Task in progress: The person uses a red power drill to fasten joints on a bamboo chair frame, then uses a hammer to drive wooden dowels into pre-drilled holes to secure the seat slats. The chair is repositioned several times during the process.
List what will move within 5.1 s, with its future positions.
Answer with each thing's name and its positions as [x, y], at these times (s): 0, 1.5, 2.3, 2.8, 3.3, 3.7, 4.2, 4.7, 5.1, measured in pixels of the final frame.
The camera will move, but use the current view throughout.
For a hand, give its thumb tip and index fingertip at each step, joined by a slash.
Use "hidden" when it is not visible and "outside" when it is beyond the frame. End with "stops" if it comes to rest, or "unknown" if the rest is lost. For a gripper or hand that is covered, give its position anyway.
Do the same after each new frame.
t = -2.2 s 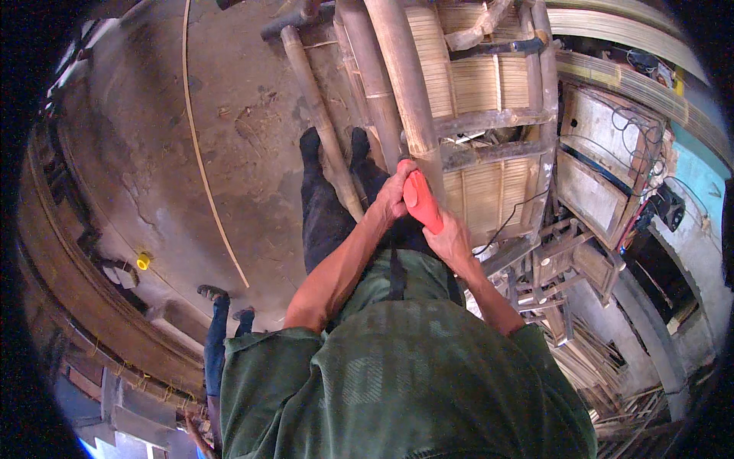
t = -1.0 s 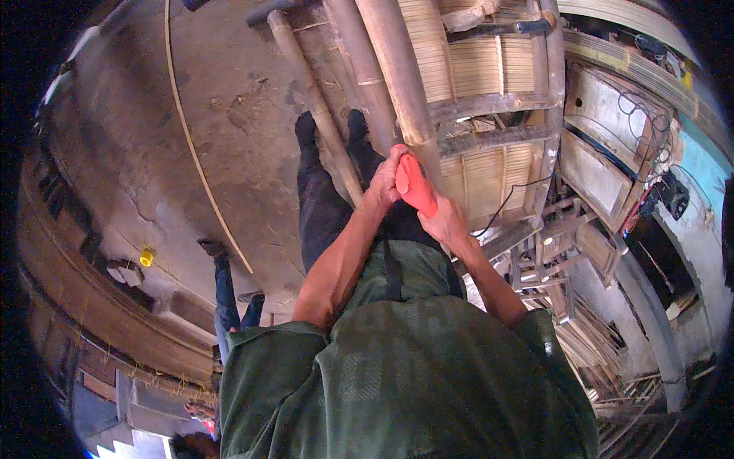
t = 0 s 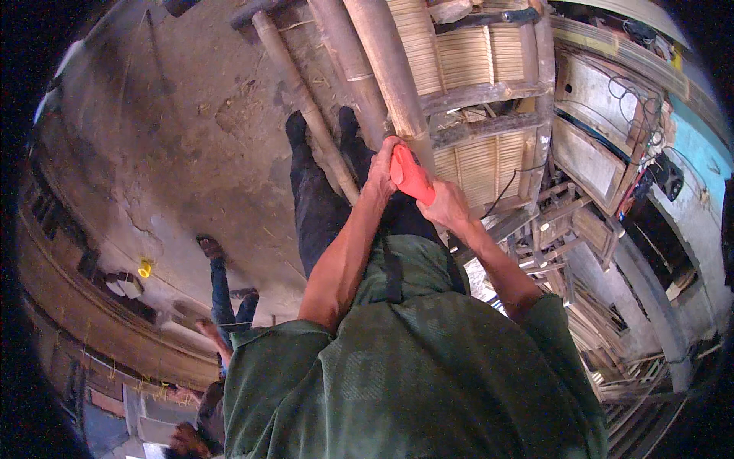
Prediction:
red power drill: [409, 173] [421, 231] [421, 216] [422, 213] [418, 209] [411, 208] [409, 204] stops
left hand: [398, 139]/[404, 145] [421, 202]/[422, 206] [420, 189]/[420, 192] [420, 187]/[419, 188] [417, 181]/[416, 185] [410, 180]/[410, 184] [408, 174]/[414, 179] stops
right hand: [422, 199]/[424, 179] [429, 254]/[434, 227] [428, 239]/[432, 215] [431, 236]/[434, 208] [429, 231]/[431, 210] [424, 229]/[426, 205] [421, 226]/[424, 201] [421, 225]/[423, 205] [420, 227]/[422, 208]

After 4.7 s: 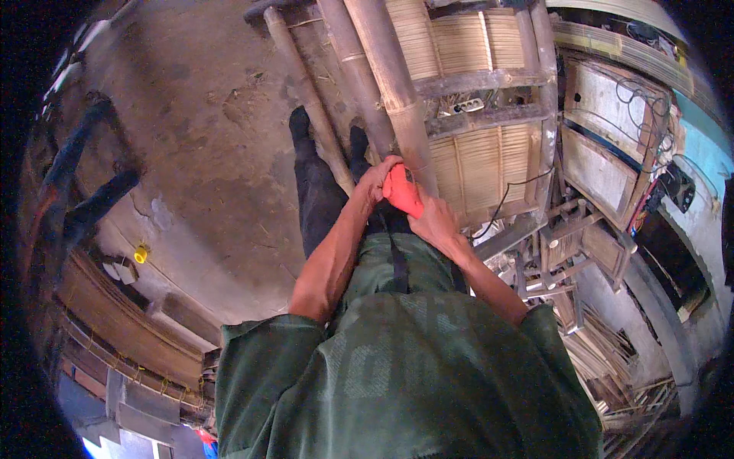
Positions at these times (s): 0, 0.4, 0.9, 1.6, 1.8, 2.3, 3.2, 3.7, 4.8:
right hand: [412, 210]/[416, 189] [411, 212]/[415, 191] [416, 213]/[419, 184] [428, 207]/[424, 175] [422, 210]/[424, 177] [428, 209]/[420, 172] [426, 210]/[423, 174] [412, 218]/[421, 181] [412, 219]/[420, 180]

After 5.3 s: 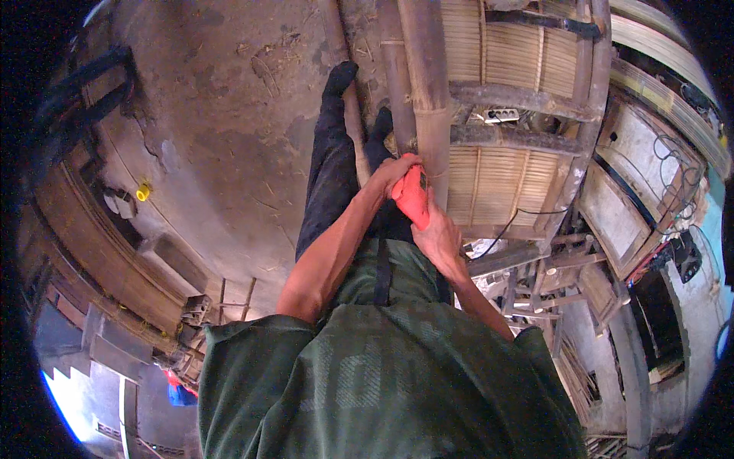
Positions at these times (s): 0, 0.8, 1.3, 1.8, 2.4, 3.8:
red power drill: [412, 193] [459, 183] [592, 242] [590, 299] [585, 333] [578, 326]
left hand: [420, 159]/[415, 169] [399, 147]/[411, 163] [518, 260]/[508, 233] [549, 330]/[564, 311] [551, 336]/[569, 331] [551, 335]/[554, 324]
right hand: [417, 223]/[434, 187] [452, 236]/[462, 216] [585, 277]/[578, 241] [564, 324]/[575, 289] [557, 354]/[586, 310] [546, 349]/[575, 307]

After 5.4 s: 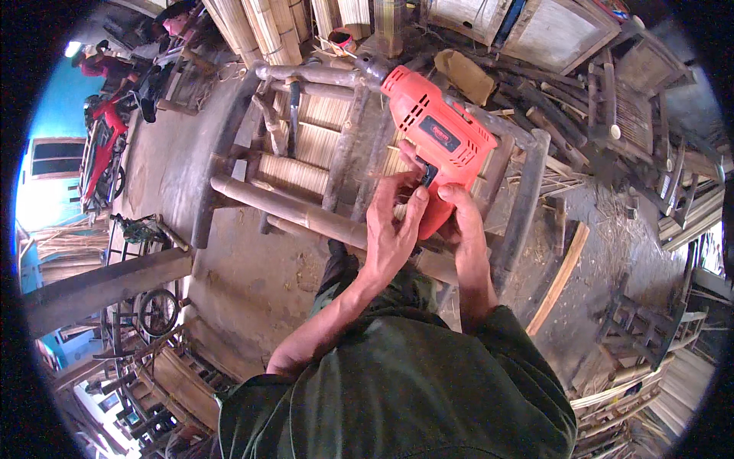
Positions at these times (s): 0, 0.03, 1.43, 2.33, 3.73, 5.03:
red power drill: [439, 134] [439, 134] [438, 133] [433, 144] [420, 136] [446, 139]
left hand: [423, 191]/[412, 174] [424, 190]/[415, 175] [403, 188]/[397, 184] [420, 185]/[427, 191] [373, 178]/[378, 171] [388, 193]/[391, 194]
right hand: [443, 190]/[422, 142] [443, 191]/[421, 144] [438, 188]/[426, 162] [434, 199]/[430, 170] [419, 193]/[414, 168] [445, 194]/[428, 170]

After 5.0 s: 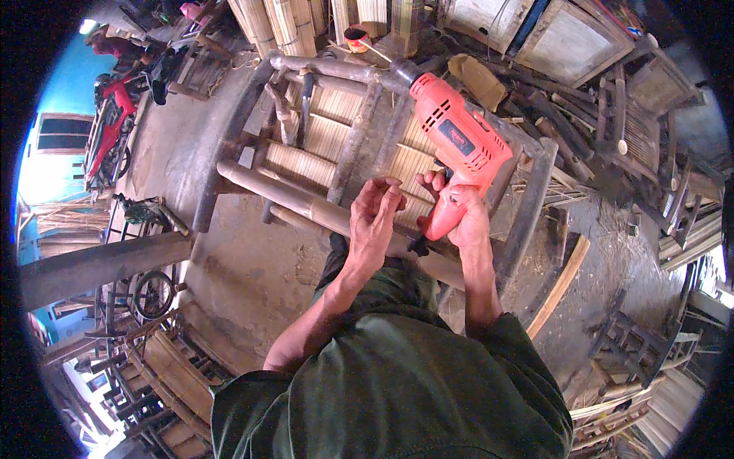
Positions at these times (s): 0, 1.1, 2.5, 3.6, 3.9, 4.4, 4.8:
red power drill: [459, 138] [475, 142] [573, 304] [574, 298] [588, 319] [706, 271] [722, 196]
left hand: [398, 187]/[400, 188] [339, 213]/[334, 205] [342, 354]/[341, 351] [472, 325]/[449, 308] [463, 329]/[438, 316] [467, 331]/[446, 317] [466, 338]/[445, 325]
right hand: [454, 192]/[439, 167] [473, 193]/[454, 165] [534, 312]/[563, 278] [561, 348]/[567, 323] [608, 335]/[606, 314] [677, 292]/[676, 277] [699, 232]/[694, 218]

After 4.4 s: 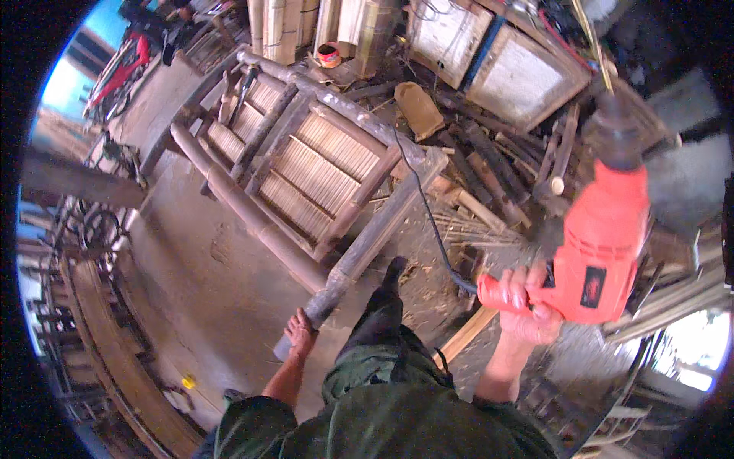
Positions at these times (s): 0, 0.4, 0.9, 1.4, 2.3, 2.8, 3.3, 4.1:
red power drill: [596, 255] [621, 125] [524, 12] outside [436, 72] [428, 111] stops
left hand: [318, 334]/[297, 310] [315, 340]/[296, 318] [314, 295]/[295, 289] [315, 284]/[302, 295] [408, 190]/[393, 207] [415, 179]/[402, 198] [419, 174]/[407, 185] [313, 277]/[305, 288]
right hand: [539, 311]/[537, 284] [596, 212]/[586, 195] [539, 69]/[500, 57] [546, 21]/[525, 5] [442, 80]/[437, 84] [434, 121]/[433, 122] [432, 123]/[432, 122] [422, 147]/[430, 143]

